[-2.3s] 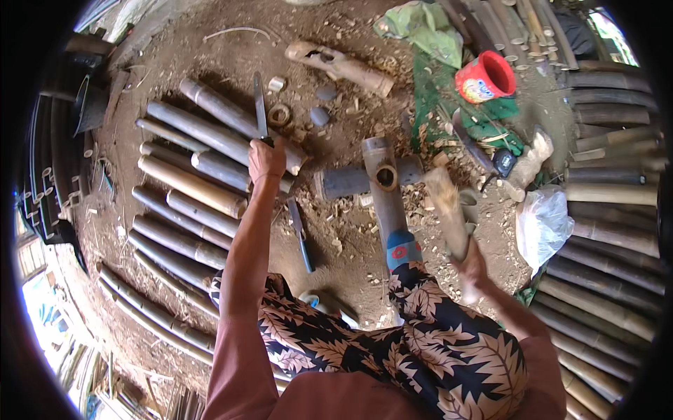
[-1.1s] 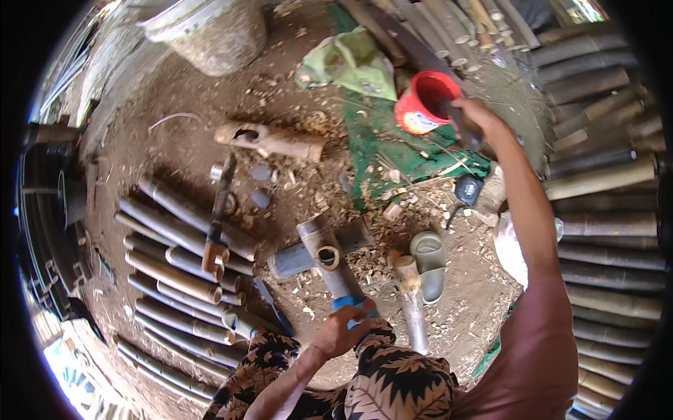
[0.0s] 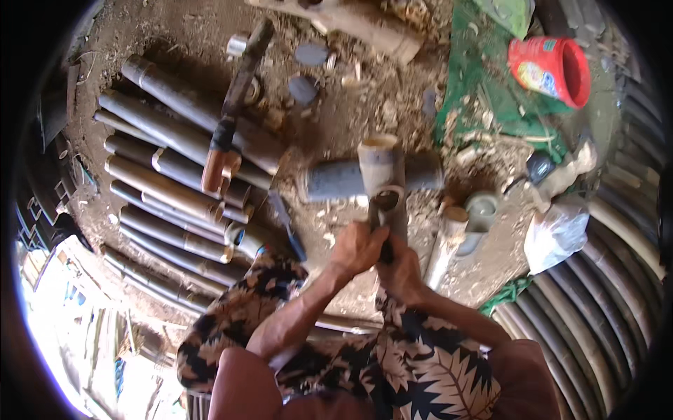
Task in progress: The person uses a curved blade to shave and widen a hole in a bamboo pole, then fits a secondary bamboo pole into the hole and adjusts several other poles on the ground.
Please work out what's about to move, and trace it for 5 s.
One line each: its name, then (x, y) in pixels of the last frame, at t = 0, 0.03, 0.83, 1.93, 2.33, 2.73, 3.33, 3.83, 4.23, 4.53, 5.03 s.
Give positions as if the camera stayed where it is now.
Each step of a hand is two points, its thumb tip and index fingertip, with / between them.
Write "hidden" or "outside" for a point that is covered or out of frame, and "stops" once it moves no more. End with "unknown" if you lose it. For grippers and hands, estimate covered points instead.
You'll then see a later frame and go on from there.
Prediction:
curved knife with dark handle: (382, 233) (382, 233) (408, 230) (357, 229) (366, 241) (403, 246) (398, 246) (366, 252) (366, 247) (360, 215) (396, 261)
left hand: (382, 240)/(382, 236) (385, 239)/(384, 237) (412, 246)/(420, 234) (333, 252)/(324, 241) (334, 244)/(329, 235) (390, 276)/(380, 259) (386, 274)/(379, 248) (340, 270)/(340, 256) (374, 268)/(363, 254) (326, 219)/(323, 214) (387, 301)/(361, 285)
right hand: (377, 256)/(382, 236) (382, 257)/(386, 234) (413, 231)/(422, 226) (360, 209)/(348, 226) (385, 217)/(364, 218) (390, 228)/(382, 237) (387, 226)/(381, 238) (372, 233)/(365, 233) (360, 237)/(365, 241) (375, 199)/(357, 199) (393, 251)/(380, 231)

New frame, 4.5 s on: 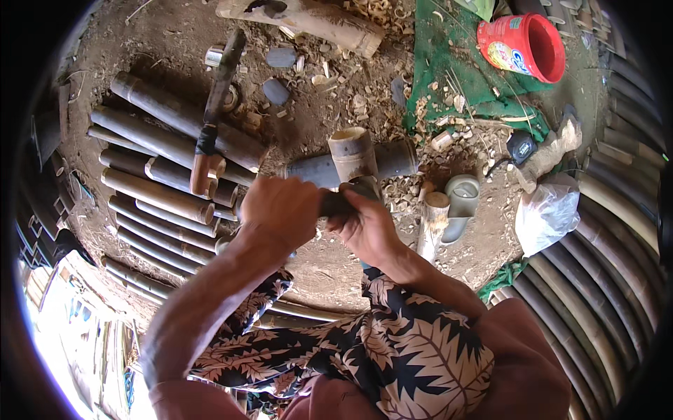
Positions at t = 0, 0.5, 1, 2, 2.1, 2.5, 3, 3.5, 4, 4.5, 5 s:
curved knife with dark handle: (331, 203) (371, 238) (396, 200) (401, 167) (425, 179) (361, 221) (413, 192) (405, 221) (319, 216) (318, 220) (379, 228)
left hand: (307, 211)/(305, 206) (370, 288)/(347, 273) (394, 187)/(401, 206) (357, 188)/(380, 185) (376, 190)/(398, 189) (366, 213)/(365, 231) (373, 187)/(391, 192) (404, 279)/(391, 236) (301, 234)/(291, 220) (290, 224)/(289, 216) (382, 260)/(368, 238)
right hand: (352, 188)/(336, 189) (373, 238)/(361, 219) (407, 214)/(402, 198) (395, 206)/(399, 196) (417, 214)/(416, 197) (366, 241)/(368, 223) (401, 204)/(397, 187) (386, 216)/(394, 228) (337, 194)/(320, 205) (343, 217)/(322, 217) (367, 215)/(369, 220)

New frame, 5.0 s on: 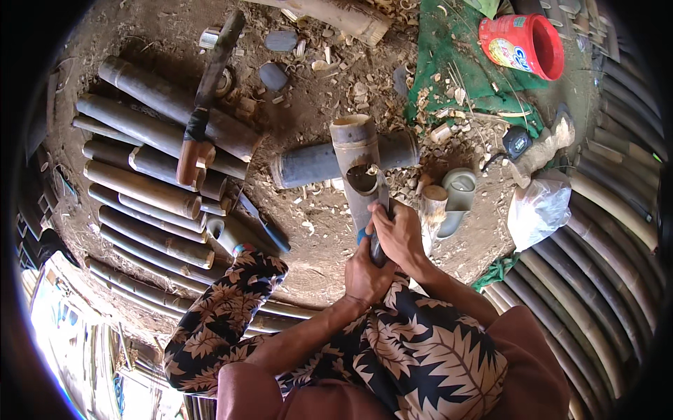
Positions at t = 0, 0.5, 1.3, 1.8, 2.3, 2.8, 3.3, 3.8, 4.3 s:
curved knife with dark handle: (381, 223) (341, 232) (358, 234) (331, 213) (337, 168) (417, 209) (388, 220) (395, 215) (392, 223)
left hand: (383, 255)/(369, 232) (308, 250)/(311, 239) (346, 261)/(340, 245) (327, 235)/(316, 231) (334, 187)/(329, 182) (405, 207)/(428, 210) (388, 207)/(394, 227) (387, 194)/(398, 201) (385, 207)/(399, 216)
right hand: (369, 208)/(371, 213) (352, 222)/(339, 226) (362, 220)/(358, 220) (328, 212)/(326, 209) (379, 177)/(354, 182) (431, 218)/(423, 192) (390, 233)/(390, 216) (406, 231)/(401, 199) (405, 244)/(397, 217)

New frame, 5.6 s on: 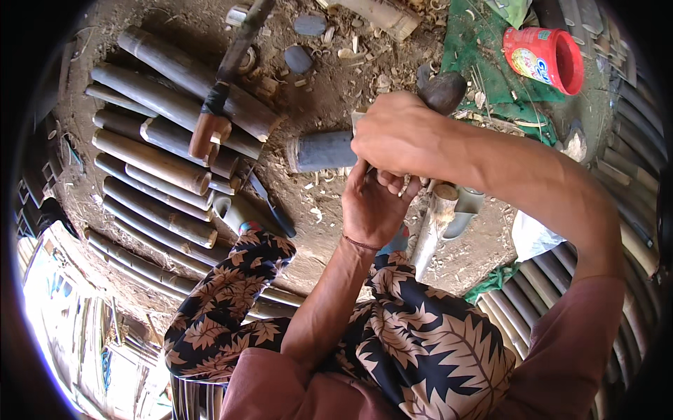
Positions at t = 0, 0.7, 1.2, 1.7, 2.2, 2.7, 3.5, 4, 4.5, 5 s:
curved knife with dark handle: (410, 121) (330, 209) (379, 182) (334, 210) (385, 215) (350, 178) (359, 226) (443, 207) (429, 195) (379, 210)
left hand: (361, 162)/(386, 166) (321, 233)/(311, 218) (366, 169)/(358, 168) (302, 220)/(307, 209) (392, 249)/(373, 221) (318, 183)/(313, 176) (342, 249)/(338, 238) (443, 265)/(430, 232) (409, 186)/(425, 193) (380, 210)/(376, 216)
right hand: (395, 167)/(399, 162) (335, 193)/(331, 208) (400, 165)/(377, 157) (358, 202)/(341, 204) (380, 200)/(382, 210) (374, 168)/(350, 164) (368, 211)/(362, 216) (426, 229)/(428, 204) (437, 207)/(435, 194) (373, 228)/(377, 213)

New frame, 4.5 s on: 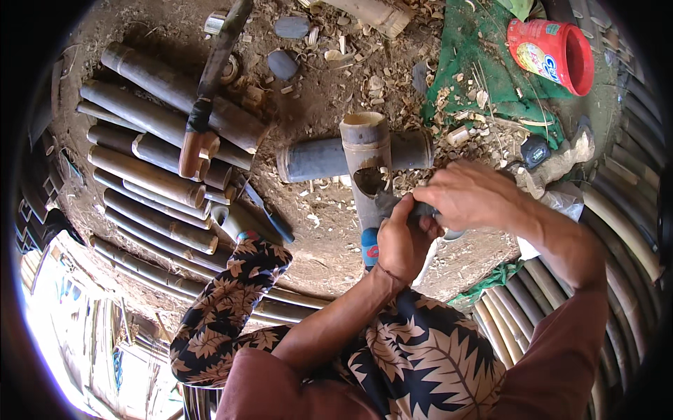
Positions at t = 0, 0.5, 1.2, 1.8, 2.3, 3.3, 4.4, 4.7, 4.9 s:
curved knife with dark handle: (426, 207) (375, 220) (432, 216) (378, 227) (417, 197) (438, 253) (466, 168) (462, 194) (411, 264)
left hand: (405, 197)/(421, 206) (375, 220)/(372, 226) (407, 200)/(429, 196) (374, 220)/(373, 218) (412, 192)/(418, 198) (425, 272)/(419, 239) (387, 197)/(367, 174) (383, 203)/(370, 173) (381, 206)/(375, 175)
right hand: (434, 220)/(433, 205) (368, 239)/(372, 223) (442, 228)/(428, 209) (376, 249)/(377, 215) (432, 204)/(420, 183) (429, 253)/(434, 230) (466, 145)/(469, 144) (448, 186)/(449, 186) (390, 278)/(393, 272)

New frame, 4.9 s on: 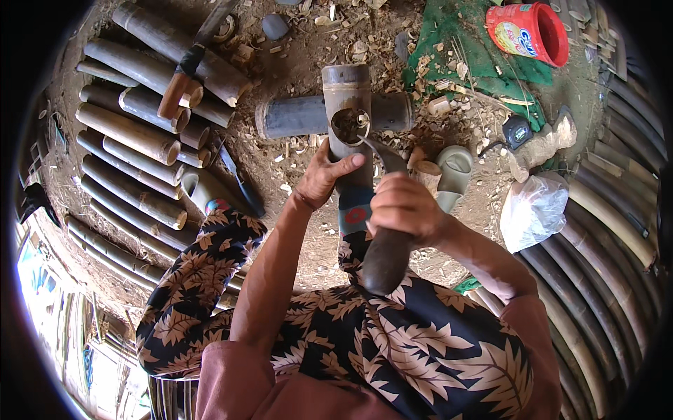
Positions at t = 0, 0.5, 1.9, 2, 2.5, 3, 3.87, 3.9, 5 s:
wooden club mallet: (425, 178) (425, 178) (425, 178) (425, 178) (425, 178) (425, 178) (425, 178) (425, 178) (406, 205)
curved knife with dark handle: (394, 210) (388, 202) (374, 184) (373, 190) (393, 87) (507, 58) (457, 83) stops
long grey bamboo pole: (151, 72) (151, 72) (151, 72) (151, 72) (151, 72) (151, 72) (139, 69) (135, 69) (116, 100)
left hand: (360, 156)/(355, 136) (377, 149)/(357, 137) (356, 140)/(345, 140) (356, 145)/(340, 135) (358, 120)/(339, 138) (284, 156)/(260, 143) (210, 76)/(176, 91) (209, 77)/(175, 91) (88, 98)/(120, 76)
right hand: (370, 231)/(375, 219) (374, 225)/(372, 222) (365, 209)/(362, 206) (362, 196)/(362, 192) (371, 69)/(380, 74) (457, 58)/(464, 43) (451, 170)/(461, 148) (447, 175)/(456, 153) (413, 210)/(421, 194)

